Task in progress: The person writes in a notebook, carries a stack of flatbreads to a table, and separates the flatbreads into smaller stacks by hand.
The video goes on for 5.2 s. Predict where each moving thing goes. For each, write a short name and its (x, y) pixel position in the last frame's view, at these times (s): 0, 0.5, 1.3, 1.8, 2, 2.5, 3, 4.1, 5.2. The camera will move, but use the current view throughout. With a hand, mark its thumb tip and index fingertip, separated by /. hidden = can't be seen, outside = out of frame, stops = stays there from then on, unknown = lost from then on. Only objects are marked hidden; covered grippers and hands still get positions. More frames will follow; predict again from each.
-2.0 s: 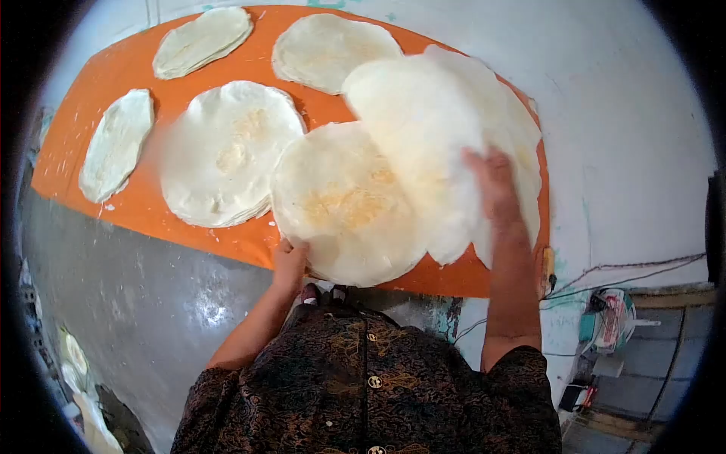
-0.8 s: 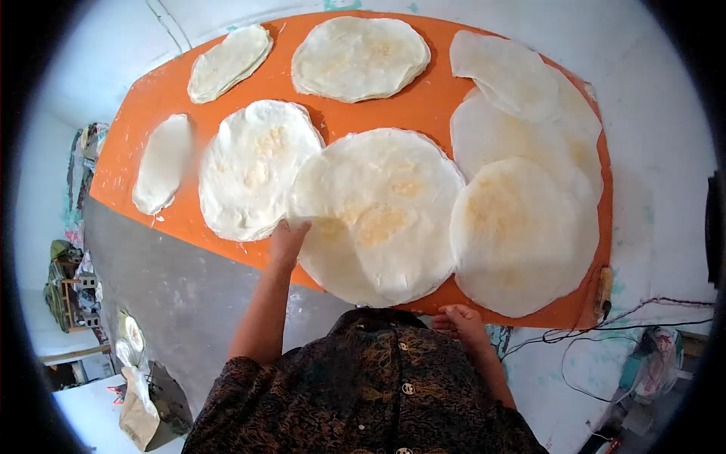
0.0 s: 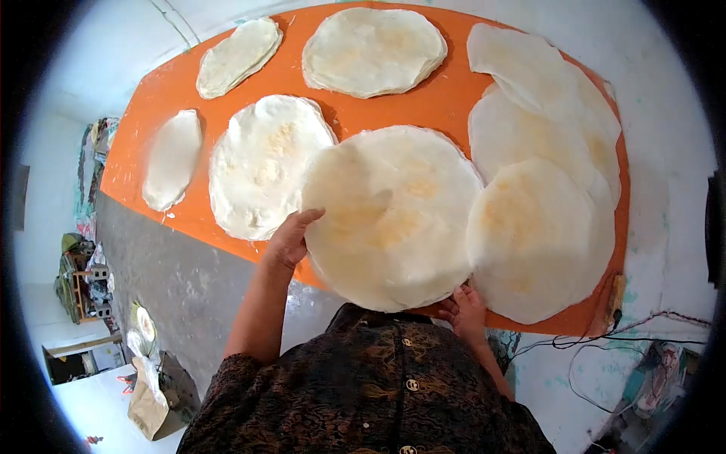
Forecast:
thin stack of flatbreads: (389, 219) (279, 135) (234, 177) (227, 179) (231, 182) (255, 203) (292, 179) (351, 54) (476, 100)
round flatbread: hidden hidden hidden hidden hidden (241, 168) (437, 134) (408, 206) (408, 206)
left hand: (320, 210)/(329, 210) (194, 155)/(209, 146) (207, 208)/(222, 190) (208, 209)/(218, 190) (215, 209)/(224, 189) (231, 208)/(237, 205) (243, 208)/(250, 204) (217, 228)/(229, 232) (224, 214)/(229, 217)
right hand: (457, 288)/(453, 284) (392, 223)/(392, 216) (235, 220)/(246, 198) (229, 220)/(238, 200) (233, 221)/(242, 201) (243, 203)/(251, 197) (518, 233)/(532, 219) (447, 41)/(455, 43) (396, 70)/(409, 77)

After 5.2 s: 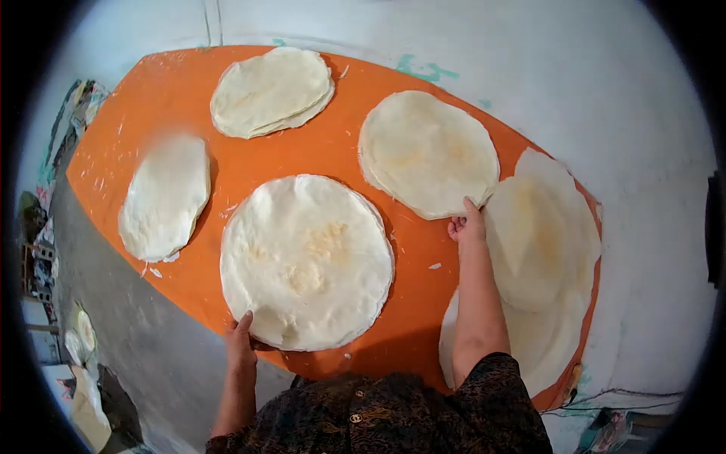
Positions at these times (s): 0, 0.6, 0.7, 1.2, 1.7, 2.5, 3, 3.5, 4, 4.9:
small stack of flatbreads: (428, 154) (419, 151) (417, 151) (406, 135) (280, 278) (226, 327) (311, 278) (316, 275) (242, 302) (209, 316)
round flatbread: hidden hidden hidden hidden hidden hidden (464, 158) (508, 181) (485, 148) (485, 148)
thick stack of flatbreads: (306, 262) (269, 264) (269, 262) (220, 270) stops
left hand: (248, 313)/(249, 312) (196, 289)/(192, 284) (204, 293)/(199, 290) (247, 297)/(251, 289) (292, 237)/(324, 228) (256, 320)/(267, 311) (261, 314)/(269, 310) (249, 317)/(264, 305) (248, 329)/(255, 300) (252, 325)/(260, 300)
right hand: (465, 198)/(468, 204) (463, 194)/(469, 193) (462, 197)/(468, 198) (470, 168)/(470, 170) (344, 350)/(341, 298) (298, 337)/(300, 331) (553, 195)/(550, 177) (479, 234)/(494, 225) (272, 351)/(271, 300) (278, 341)/(271, 305)

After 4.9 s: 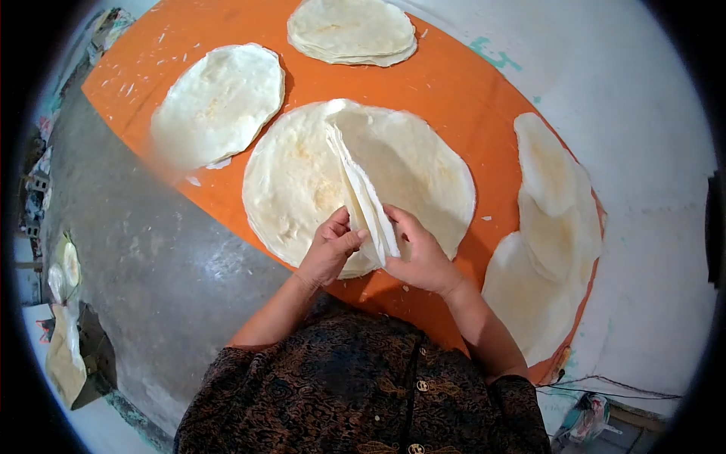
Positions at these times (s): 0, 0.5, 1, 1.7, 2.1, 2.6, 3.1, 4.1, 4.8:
small stack of flatbreads: (397, 191) (371, 206) (393, 198) (393, 189) (392, 189) (395, 192) (390, 195) (398, 194) (595, 246)
round flatbread: hidden (427, 169) (539, 207) (525, 212) (525, 212) (525, 212) (525, 212) hidden hidden
round flatbread: hidden hidden hidden hidden hidden hidden hidden (543, 257) (551, 323)
left hand: (366, 230)/(369, 207) (333, 237)/(337, 227) (329, 238)/(328, 227) (355, 227)/(356, 209) (365, 226)/(362, 208) (360, 229)/(366, 216) (355, 220)/(364, 215) (337, 205)/(340, 198) (543, 275)/(555, 271)
right hand: (391, 252)/(389, 212) (457, 186)/(454, 181) (551, 262)/(548, 261) (370, 260)/(382, 214) (383, 247)/(379, 226) (390, 241)/(393, 221) (397, 233)/(396, 225) (539, 319)/(538, 310) (447, 337)/(434, 341)

